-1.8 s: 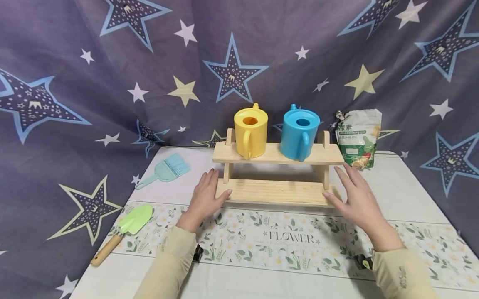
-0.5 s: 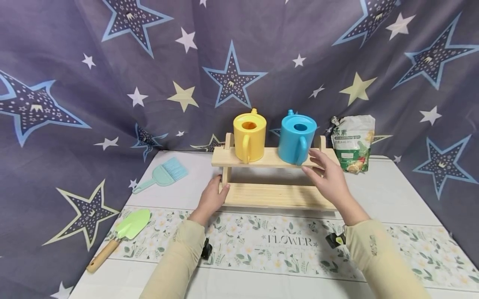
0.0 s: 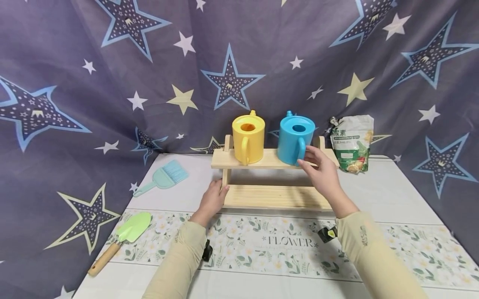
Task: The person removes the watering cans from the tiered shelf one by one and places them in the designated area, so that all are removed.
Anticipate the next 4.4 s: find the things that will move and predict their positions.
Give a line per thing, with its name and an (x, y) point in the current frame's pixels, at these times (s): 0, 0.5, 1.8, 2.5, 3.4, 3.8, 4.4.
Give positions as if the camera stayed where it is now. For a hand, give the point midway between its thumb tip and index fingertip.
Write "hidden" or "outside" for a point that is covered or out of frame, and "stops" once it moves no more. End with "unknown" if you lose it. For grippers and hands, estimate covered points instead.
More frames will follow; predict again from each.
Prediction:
blue watering can: (295, 140) (295, 140) (310, 144) (326, 148) (345, 153) (356, 155) (369, 160)
right hand: (295, 152) (292, 154) (309, 160) (327, 164) (348, 171) (358, 174) (369, 181)

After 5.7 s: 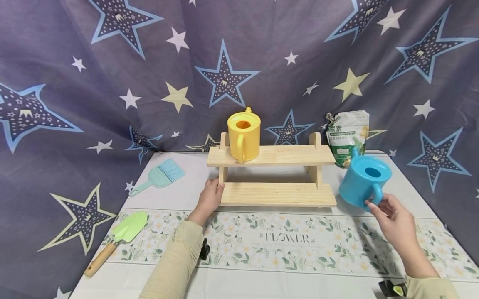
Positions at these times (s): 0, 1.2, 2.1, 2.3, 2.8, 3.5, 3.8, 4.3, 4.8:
blue watering can: (364, 182) (358, 192) stops
right hand: (364, 199) (356, 212) (369, 203) (367, 196) (339, 182) (304, 169) (294, 166) (276, 161) (261, 158)

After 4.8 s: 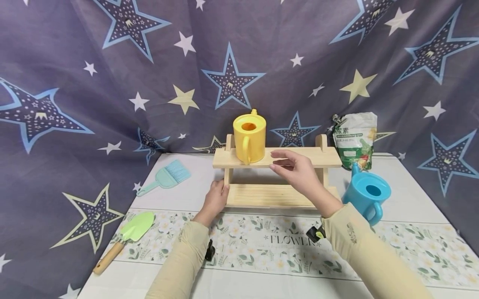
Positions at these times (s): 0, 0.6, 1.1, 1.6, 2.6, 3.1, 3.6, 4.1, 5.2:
yellow watering can: (249, 138) (249, 138) (249, 138) (249, 138) (253, 139) (263, 141) (274, 141) (287, 143) (326, 148)
right hand: (266, 160) (247, 159) (240, 154) (240, 153) (252, 154) (263, 156) (274, 157) (288, 158) (328, 166)

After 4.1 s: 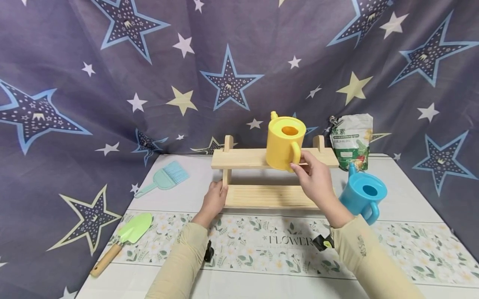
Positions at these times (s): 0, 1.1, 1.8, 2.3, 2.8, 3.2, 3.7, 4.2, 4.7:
yellow watering can: (285, 144) (323, 149) (348, 154) (368, 157) (385, 159) (397, 162) (414, 165) (424, 171) (417, 182)
right hand: (286, 159) (325, 166) (351, 171) (374, 174) (393, 177) (406, 178) (424, 182) (435, 188) (426, 200)

